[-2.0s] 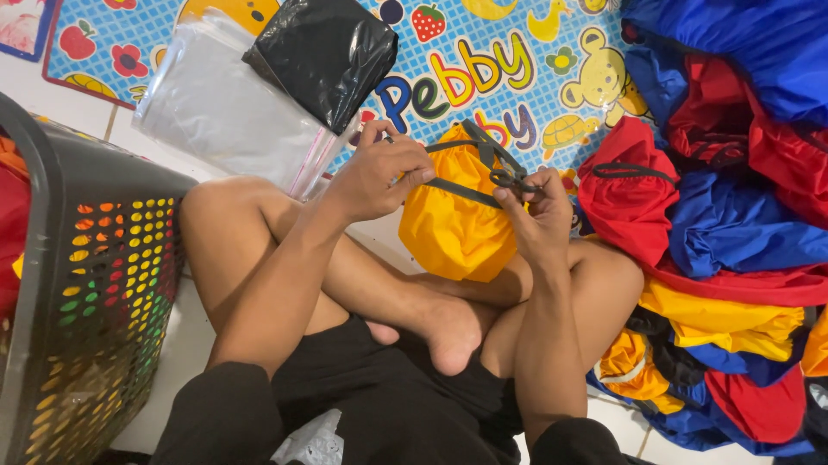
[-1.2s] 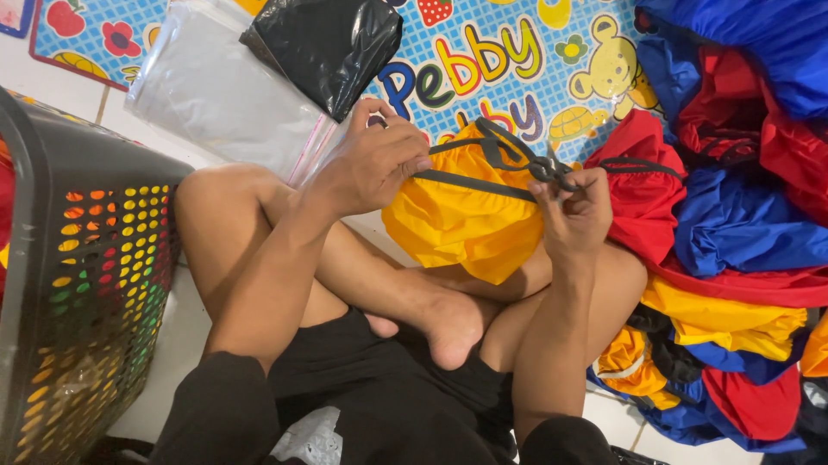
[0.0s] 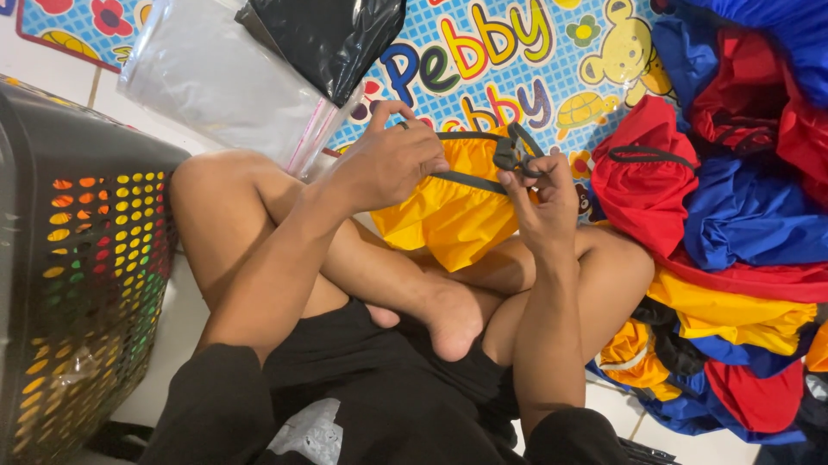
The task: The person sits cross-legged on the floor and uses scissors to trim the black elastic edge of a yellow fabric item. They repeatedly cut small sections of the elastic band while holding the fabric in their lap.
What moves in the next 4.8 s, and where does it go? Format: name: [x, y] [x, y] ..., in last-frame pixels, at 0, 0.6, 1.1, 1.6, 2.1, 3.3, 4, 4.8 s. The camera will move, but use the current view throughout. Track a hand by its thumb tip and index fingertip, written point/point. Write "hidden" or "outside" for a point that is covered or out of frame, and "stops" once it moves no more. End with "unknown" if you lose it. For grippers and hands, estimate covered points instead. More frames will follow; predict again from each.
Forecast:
yellow fabric cover with black elastic edge: [453, 207] [465, 206] [450, 218] [445, 206] [459, 208] [431, 207] [462, 196] [440, 217]
black-handled scissors: [520, 164] [555, 164] [493, 175] [522, 166] [566, 172] [516, 157] [591, 167] [528, 170]
left hand: [448, 164]/[435, 167] [440, 156]/[430, 153] [460, 187]/[461, 188] [439, 163]/[429, 166] [412, 141]/[405, 154] [454, 166]/[457, 185] [433, 146]/[428, 163] [476, 203]/[470, 194]
right hand: [506, 172]/[529, 175] [538, 173]/[566, 182] [481, 179]/[498, 189] [505, 174]/[524, 176] [556, 177]/[576, 186] [513, 154]/[520, 161] [574, 162]/[601, 189] [514, 163]/[533, 187]

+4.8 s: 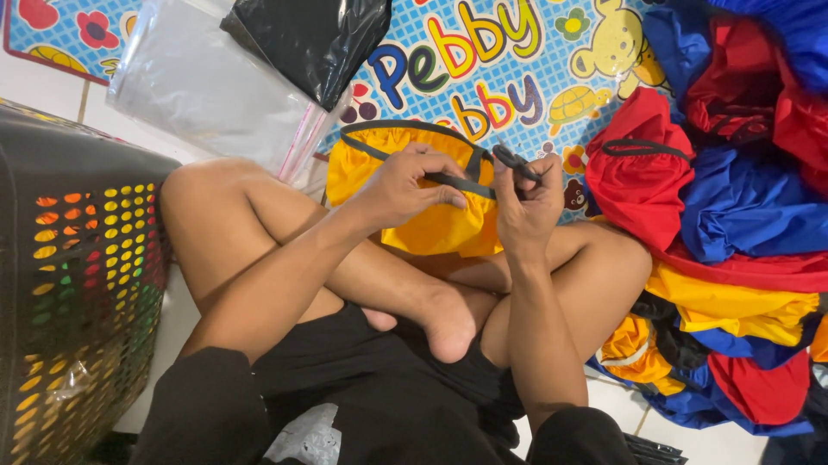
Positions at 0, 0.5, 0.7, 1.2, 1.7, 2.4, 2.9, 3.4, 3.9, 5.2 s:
yellow fabric cover with black elastic edge: [433, 217] [437, 207] [434, 209] [438, 204] [435, 206] [433, 208] [433, 193] stops
black-handled scissors: [520, 167] [534, 148] [512, 158] [554, 151] [524, 158] [496, 150] [528, 167] [492, 205] [473, 199] [504, 189]
left hand: [468, 202]/[462, 192] [463, 182]/[464, 178] [461, 181]/[460, 177] [461, 175]/[466, 169] [458, 184]/[465, 180] [463, 187]/[460, 182] [450, 164]/[456, 147] [443, 162]/[447, 156] [442, 160]/[447, 152] [437, 157]/[446, 150]
right hand: [505, 160]/[525, 184] [469, 181]/[527, 171] [468, 172]/[510, 174] [513, 154]/[547, 164] [477, 174]/[519, 168] [526, 170]/[494, 167] [499, 177]/[504, 159] [471, 234]/[503, 217] [467, 222]/[492, 219] [482, 204]/[511, 202]

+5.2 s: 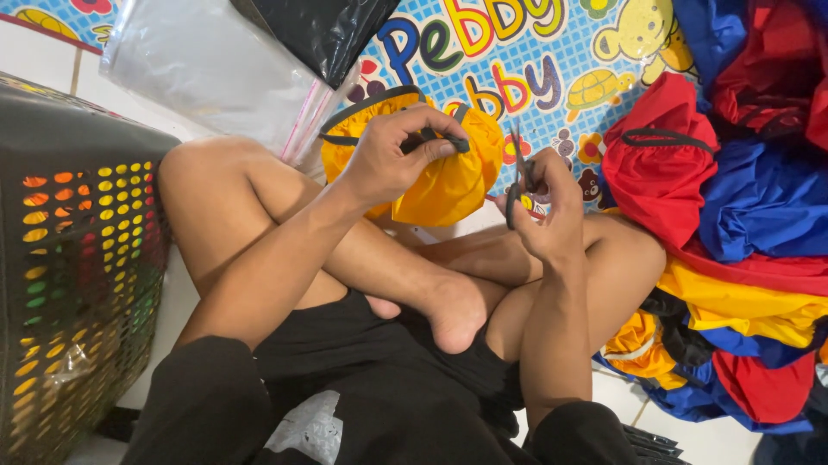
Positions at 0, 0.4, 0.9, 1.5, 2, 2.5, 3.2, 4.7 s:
yellow fabric cover with black elastic edge: [442, 178] [434, 191] [430, 199] [429, 201] [424, 203] [437, 197] [424, 204] [430, 209]
black-handled scissors: [520, 178] [491, 189] [483, 188] [484, 190] [479, 184] [519, 180] [483, 185] [487, 198]
left hand: [453, 143]/[462, 136] [451, 144]/[459, 148] [452, 151]/[461, 157] [454, 148]/[461, 154] [447, 138]/[452, 148] [454, 145]/[466, 151] [449, 144]/[463, 148] [457, 169]/[464, 167]
right hand: [497, 194]/[527, 192] [485, 211]/[513, 201] [479, 214]/[504, 202] [482, 215]/[504, 208] [477, 206]/[503, 205] [502, 199]/[530, 199] [478, 206]/[498, 195] [486, 221]/[510, 219]

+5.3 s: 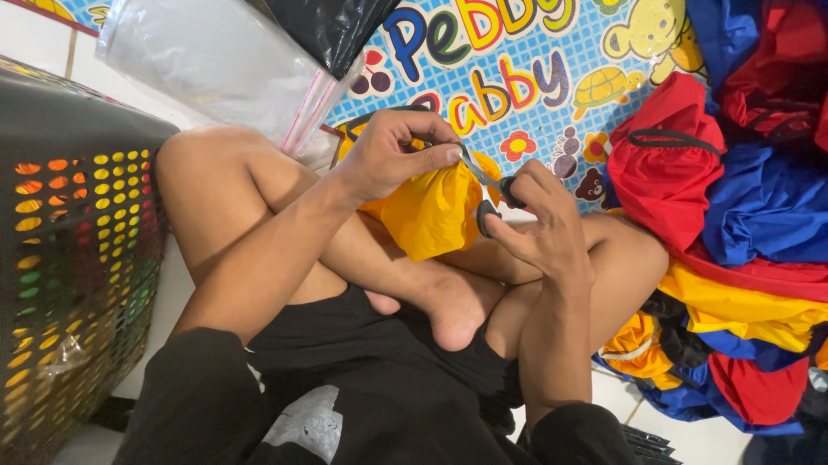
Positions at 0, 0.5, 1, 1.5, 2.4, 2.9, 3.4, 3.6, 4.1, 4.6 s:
yellow fabric cover with black elastic edge: [430, 203] [436, 193] [441, 185] [448, 189] [458, 177] [453, 183] stops
black-handled scissors: [489, 189] [516, 172] [506, 181] [503, 189] [515, 185] [499, 191] stops
left hand: [460, 152]/[464, 154] [450, 133]/[477, 123] [449, 130]/[462, 132] [460, 146]/[464, 150] [468, 150]/[469, 124] [466, 159]/[465, 143] [464, 162]/[462, 146] [465, 161]/[462, 146] [459, 154]/[450, 147] [464, 159]/[457, 148]
right hand: [484, 209]/[510, 209] [509, 189]/[533, 202] [502, 201]/[530, 208] [497, 207]/[524, 212] [507, 204]/[529, 212] [493, 213]/[520, 216] [489, 211]/[517, 212] [489, 209]/[516, 209] [493, 207]/[521, 210] [488, 209]/[515, 214]

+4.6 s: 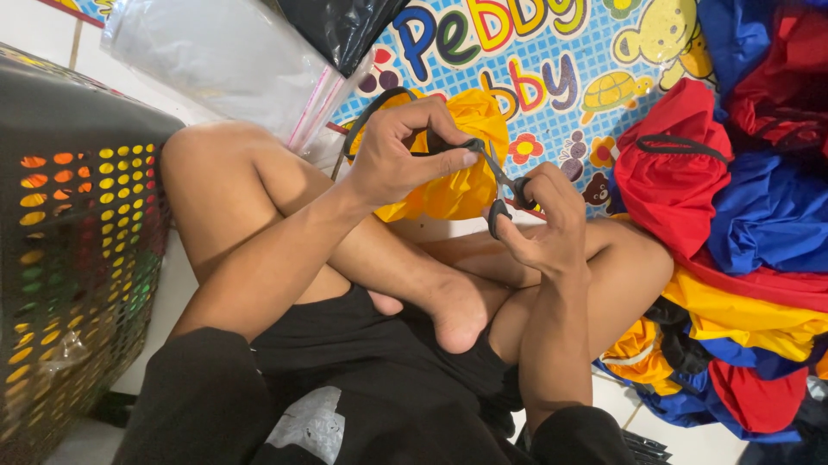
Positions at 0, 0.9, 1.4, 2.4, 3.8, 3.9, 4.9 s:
yellow fabric cover with black elastic edge: [455, 181] [455, 183] [451, 180] [450, 178] [463, 178] [466, 185] [445, 200]
black-handled scissors: [502, 185] [504, 185] [505, 189] [498, 184] [591, 128] [593, 117] [522, 139]
left hand: [472, 157]/[465, 145] [481, 156]/[487, 141] [473, 152]/[474, 140] [477, 152]/[479, 140] [470, 144]/[503, 91] [474, 159]/[502, 86] [462, 144]/[475, 110]
right hand: [494, 208]/[520, 213] [496, 209]/[519, 211] [498, 211]/[527, 216] [491, 208]/[517, 213] [619, 150]/[596, 130] [568, 152]/[577, 141] [496, 176]/[512, 162]

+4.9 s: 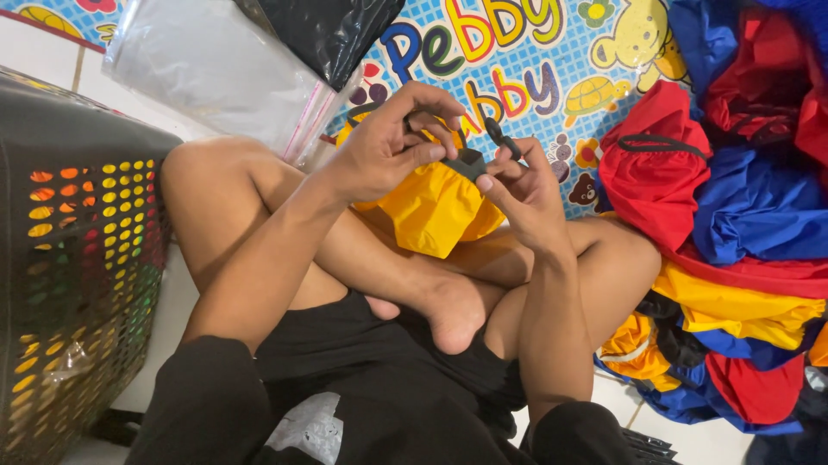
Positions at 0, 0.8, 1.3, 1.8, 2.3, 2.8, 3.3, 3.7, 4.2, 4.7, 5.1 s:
yellow fabric cover with black elastic edge: [433, 204] [472, 189] [446, 202] [464, 188] [457, 194] [443, 201] [468, 196] [448, 201] [451, 202] [485, 198] [454, 202]
black-handled scissors: [506, 143] [635, 153] [519, 156] [612, 158] [588, 158] [505, 154] [585, 152] [537, 155] [530, 158] [628, 167] [526, 164]
left hand: [447, 149]/[457, 116] [423, 119]/[422, 120] [467, 166]/[453, 179] [403, 114]/[401, 137] [418, 123]/[410, 140] [471, 174]/[458, 176] [443, 145]/[422, 153] [467, 172]/[447, 179] [463, 165]/[455, 181] [437, 151]/[439, 165] [460, 172]/[469, 167]
right hand: [483, 179]/[498, 165] [593, 179]/[624, 181] [493, 180]/[511, 172] [580, 179]/[605, 182] [558, 183]/[580, 182] [479, 174]/[498, 172] [559, 176]/[584, 175] [517, 179]/[534, 174] [515, 175]/[524, 170] [598, 187]/[621, 189] [508, 185]/[520, 181]

